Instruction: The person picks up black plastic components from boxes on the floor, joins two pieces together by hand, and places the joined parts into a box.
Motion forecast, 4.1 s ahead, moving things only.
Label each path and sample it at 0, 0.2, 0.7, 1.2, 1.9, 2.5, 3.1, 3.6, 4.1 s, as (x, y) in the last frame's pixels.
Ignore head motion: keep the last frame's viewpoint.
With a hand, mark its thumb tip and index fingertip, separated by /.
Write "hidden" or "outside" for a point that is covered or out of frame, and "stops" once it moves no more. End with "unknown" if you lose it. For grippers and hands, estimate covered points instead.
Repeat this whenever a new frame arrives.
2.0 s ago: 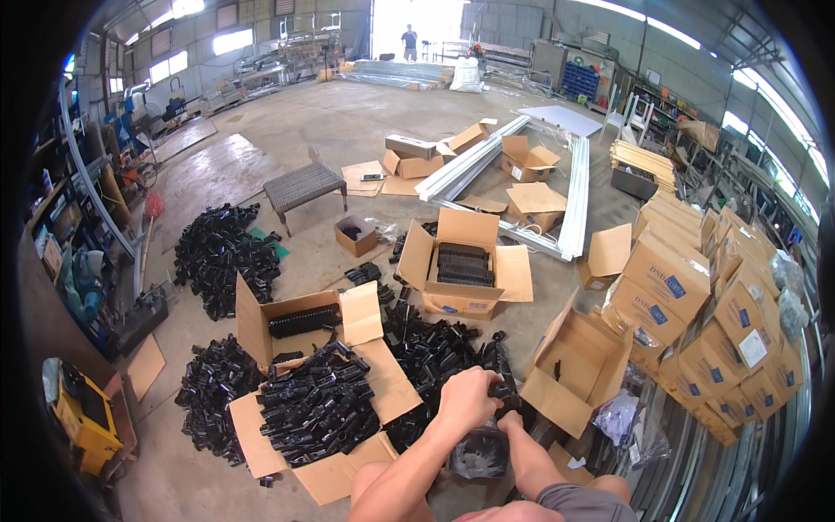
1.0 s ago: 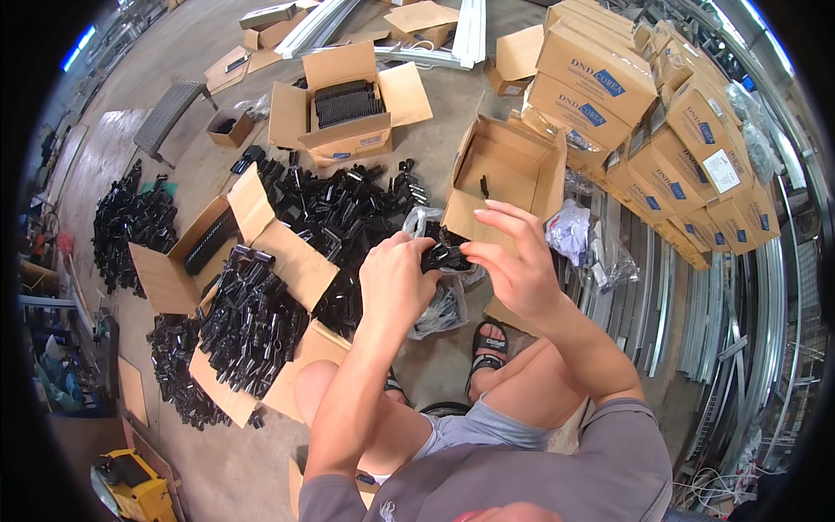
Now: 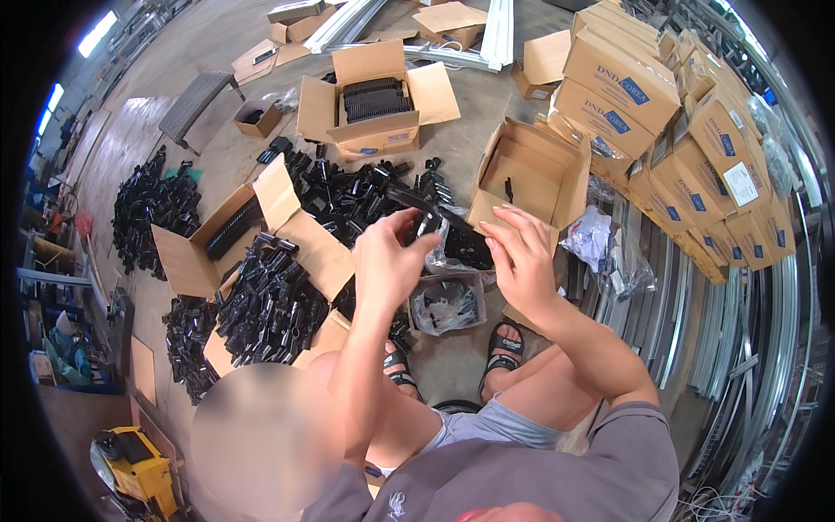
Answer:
black T-shaped pipe joint: (425, 213) (403, 186) (419, 193) (390, 209) (455, 200) (462, 210) stops
left hand: (432, 238)/(412, 210) (410, 207)/(413, 196) (381, 200)/(393, 183) (385, 202)/(395, 195) (451, 213)/(456, 211) (479, 239)/(477, 217) (477, 239)/(470, 235) (483, 244)/(477, 224) (481, 245)/(477, 225)
right hand: (491, 241)/(485, 226) (470, 274)/(466, 266) (432, 319)/(438, 311) (431, 317)/(429, 313) (477, 207)/(473, 202) (495, 216)/(492, 206) (477, 226)/(475, 216) (481, 226)/(482, 215) (482, 226)/(484, 216)

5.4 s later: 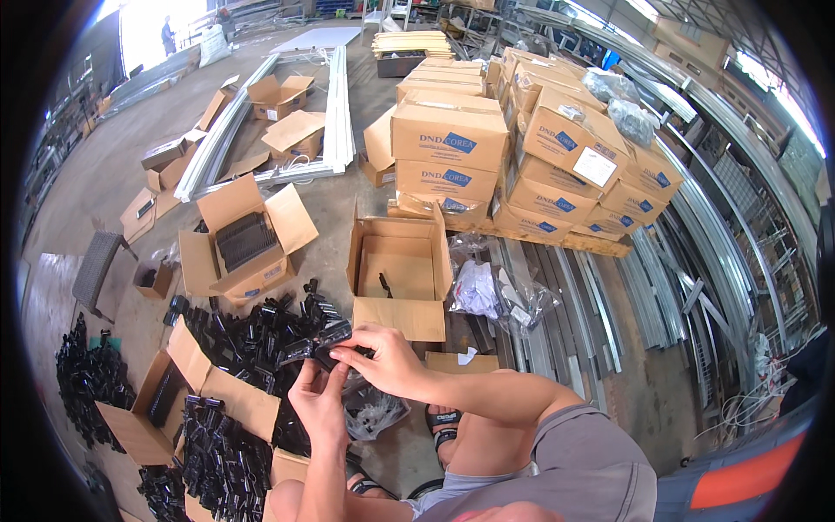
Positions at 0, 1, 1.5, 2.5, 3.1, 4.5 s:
black T-shaped pipe joint: (318, 346) (318, 348) (319, 344) (329, 344) (325, 347) (337, 341)
right hand: (339, 354)/(338, 344) (338, 357)/(335, 349) (342, 354)/(338, 346) (346, 349)/(341, 337) (346, 355)/(341, 342) (354, 345)/(351, 337)

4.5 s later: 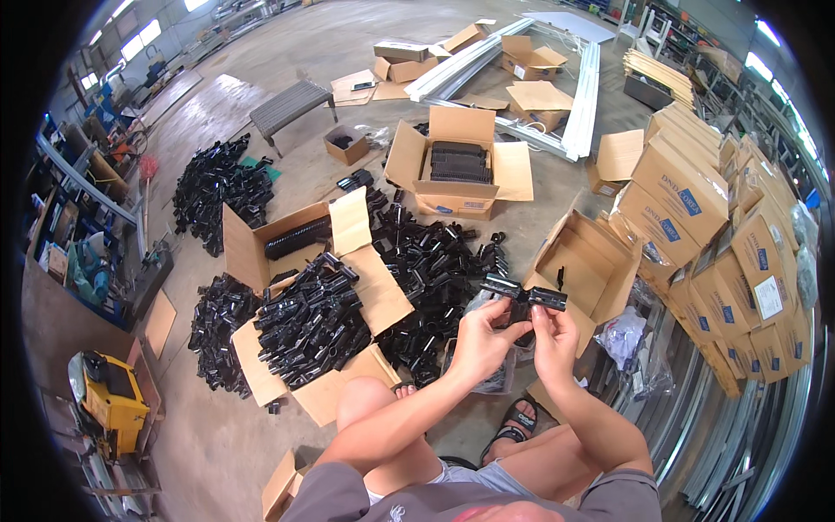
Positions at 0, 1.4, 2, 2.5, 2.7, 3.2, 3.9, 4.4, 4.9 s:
black T-shaped pipe joint: (522, 298) (519, 297) (482, 285) (490, 286) (482, 285) (516, 301) (510, 310) (493, 304) (469, 275)
black joint half-shell piece: (560, 278) (560, 278) (560, 278) (560, 287) (571, 280) (541, 326) (528, 341) (510, 338) hidden
left hand: (527, 326)/(521, 312) (515, 316)/(517, 288) (493, 293)/(495, 281) (502, 295)/(496, 276) (490, 284)/(487, 273) (509, 294)/(518, 297) (509, 306)/(519, 299) (494, 302)/(498, 295) (479, 290)/(472, 281)
right hand: (534, 310)/(534, 302) (543, 313)/(544, 296) (561, 280)/(569, 281) (565, 291)/(567, 293) (578, 280)/(575, 283) (555, 342)/(550, 311) (539, 348)/(534, 320) (520, 350)/(525, 318) (509, 333)/(511, 333)

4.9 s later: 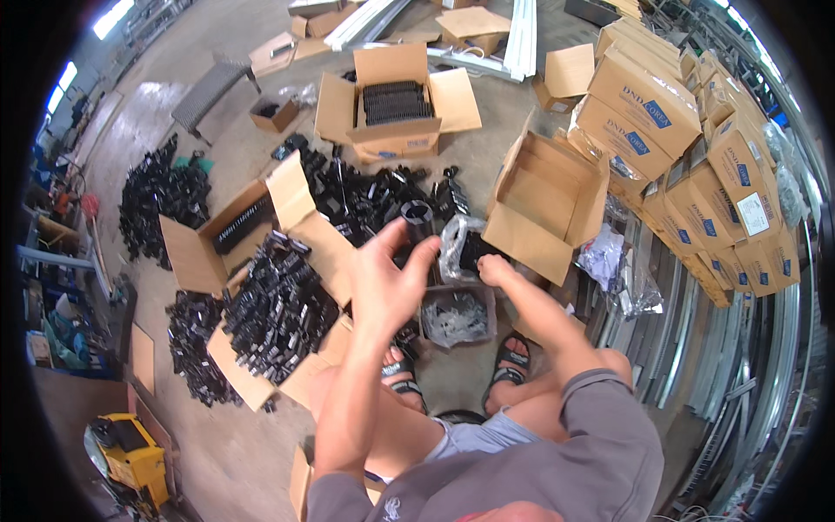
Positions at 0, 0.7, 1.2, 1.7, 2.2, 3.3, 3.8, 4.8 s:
black T-shaped pipe joint: (415, 228) (419, 241) (474, 264) (477, 268) stops
left hand: (430, 244)/(420, 234) (434, 249)/(424, 239) (481, 278)/(478, 259) (492, 287)/(488, 255) (494, 281)/(486, 261) (495, 290)/(494, 263) (493, 287)/(492, 269) (495, 294)/(495, 267)
right hand: (477, 271)/(480, 269) (477, 262)/(472, 258) (505, 264)/(504, 248) (512, 285)/(513, 268) (507, 284)/(505, 263) (513, 281)/(514, 270) stops

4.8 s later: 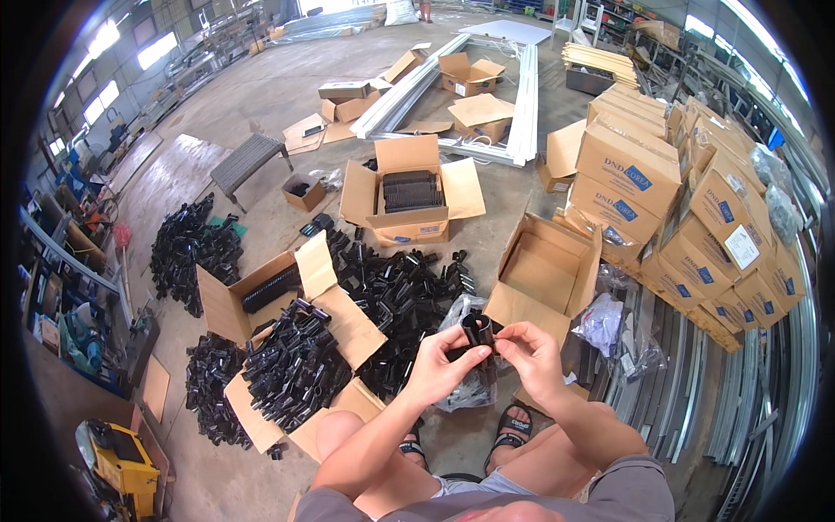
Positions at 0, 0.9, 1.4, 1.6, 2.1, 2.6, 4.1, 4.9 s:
black T-shaped pipe joint: (476, 333) (478, 332) (473, 340) (471, 339) (468, 346) (484, 355) (470, 348) (401, 273)
left hand: (486, 351)/(487, 329) (485, 351)/(484, 328) (481, 360)/(481, 332) (479, 357)/(480, 329) (486, 368)/(484, 329) (493, 374)/(493, 330) (463, 326)/(477, 329) (374, 262)/(395, 261)
right hand: (499, 344)/(499, 335) (499, 347)/(498, 337) (495, 346)/(489, 337) (496, 345)/(491, 337) (500, 351)/(494, 343) (504, 358)/(504, 348) (475, 316)/(480, 316) (454, 388)/(462, 386)

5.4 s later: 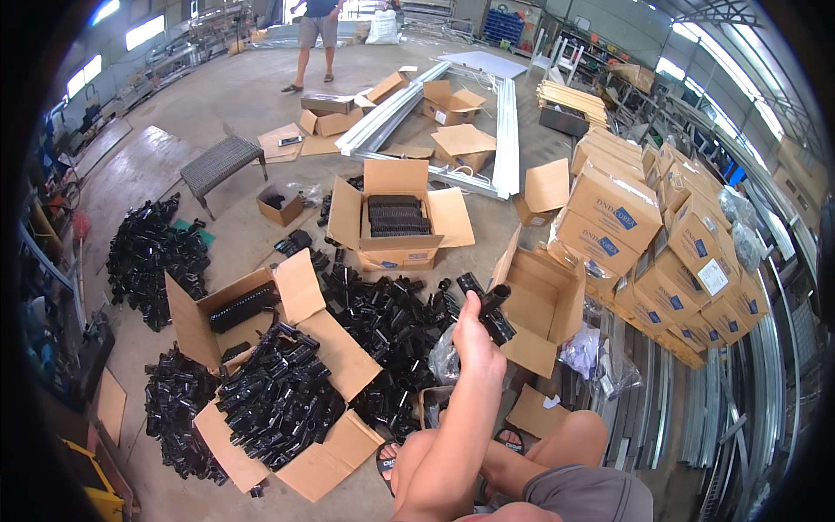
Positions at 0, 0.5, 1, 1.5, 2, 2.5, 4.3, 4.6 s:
black T-shaped pipe joint: (487, 307) (482, 320) (501, 300) (541, 300) (558, 299) (555, 296) (524, 302) (512, 304)
small metal nut: hidden hidden (528, 294) (556, 302) (564, 303) hidden hidden hidden
left hand: (469, 290)/(485, 293) (476, 301)/(481, 301) (502, 289)/(505, 280) (539, 302)/(531, 282) (557, 306)/(550, 278) (551, 308)/(547, 279) (529, 311)/(518, 283) (522, 318)/(503, 287)
right hand: (439, 409)/(441, 410) (433, 380)/(437, 380) (528, 297)/(524, 289) (560, 306)/(560, 296) (569, 309)/(569, 300) (563, 308)/(560, 307) (537, 305)/(532, 304) (544, 299)/(525, 307)

